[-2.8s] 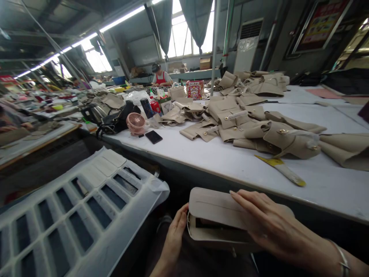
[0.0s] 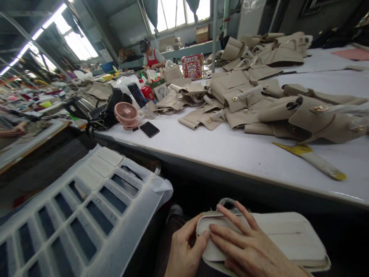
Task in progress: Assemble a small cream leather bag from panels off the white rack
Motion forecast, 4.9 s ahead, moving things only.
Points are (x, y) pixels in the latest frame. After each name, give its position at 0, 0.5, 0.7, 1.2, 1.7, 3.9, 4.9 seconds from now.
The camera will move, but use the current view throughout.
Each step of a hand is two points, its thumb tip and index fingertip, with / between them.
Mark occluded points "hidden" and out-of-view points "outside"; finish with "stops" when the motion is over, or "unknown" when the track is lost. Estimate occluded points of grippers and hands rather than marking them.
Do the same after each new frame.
cream oblong base panel: (262, 239) (269, 242) (268, 243) (270, 242) (269, 240) (270, 234) (273, 242)
cream leather bag body: (254, 263) (263, 269) (265, 272) (267, 271) (267, 266) (271, 239) (273, 251)
left hand: (207, 234)/(207, 217) (198, 231)/(197, 248) (200, 230)/(197, 250) (198, 232)/(196, 242) (206, 227)/(213, 218) outside/(334, 252) (311, 225)/(315, 232)
right hand: (231, 255)/(210, 238) (225, 259)/(216, 243) (223, 258)/(217, 244) (223, 258)/(218, 246) (220, 259)/(218, 246) unknown

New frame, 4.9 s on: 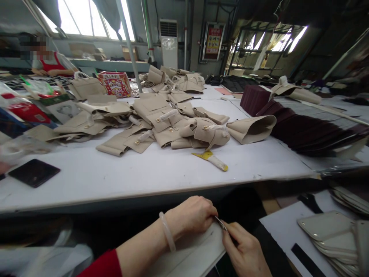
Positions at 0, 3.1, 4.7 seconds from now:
cream oblong base panel: (193, 254) (182, 263) outside
cream leather bag body: (196, 262) (182, 254) outside
left hand: (212, 219)/(215, 223) (213, 256)/(201, 227) (132, 249)/(139, 255)
right hand: (223, 230)/(215, 227) (174, 203)/(177, 221) (146, 270)/(136, 257)

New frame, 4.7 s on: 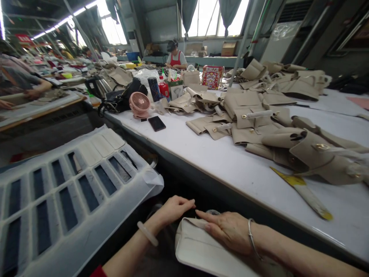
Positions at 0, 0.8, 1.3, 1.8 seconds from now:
cream oblong base panel: (210, 252) (226, 254) (231, 253) (232, 255)
cream leather bag body: (216, 250) (224, 260) (232, 252) (233, 254)
left hand: (196, 203)/(195, 212) outside outside outside
right hand: (205, 226)/(196, 211) (288, 263)/(268, 264) unknown

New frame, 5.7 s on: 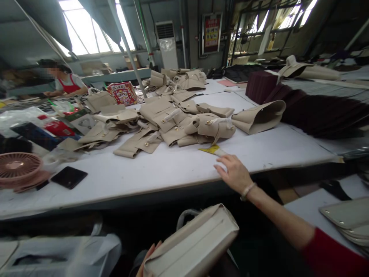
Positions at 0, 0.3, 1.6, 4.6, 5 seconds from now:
cream oblong base panel: hidden hidden (207, 237) (217, 236) (216, 233)
cream leather bag body: hidden hidden (205, 237) (222, 243) (221, 239)
yellow scraper tool with taped handle: (216, 151) (217, 152) (249, 236) hidden (225, 204)
right hand: (216, 168)/(216, 166) (221, 158)/(223, 155) (244, 238)/(247, 243) unknown

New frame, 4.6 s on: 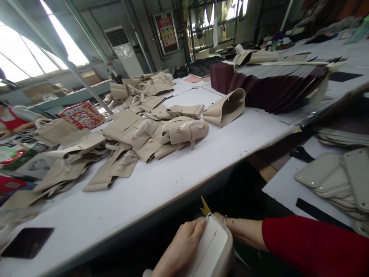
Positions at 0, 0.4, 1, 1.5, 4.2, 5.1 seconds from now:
cream oblong base panel: (209, 250) (206, 248) (206, 242) (206, 243) outside outside
cream leather bag body: (214, 256) (213, 253) (209, 243) (207, 244) outside outside
yellow scraper tool with taped handle: hidden (217, 202) (216, 199) (217, 202) (170, 272) (167, 272)
left hand: (206, 219)/(211, 236) (207, 218)/(209, 236) (202, 219)/(192, 200) (203, 216)/(206, 205) outside outside

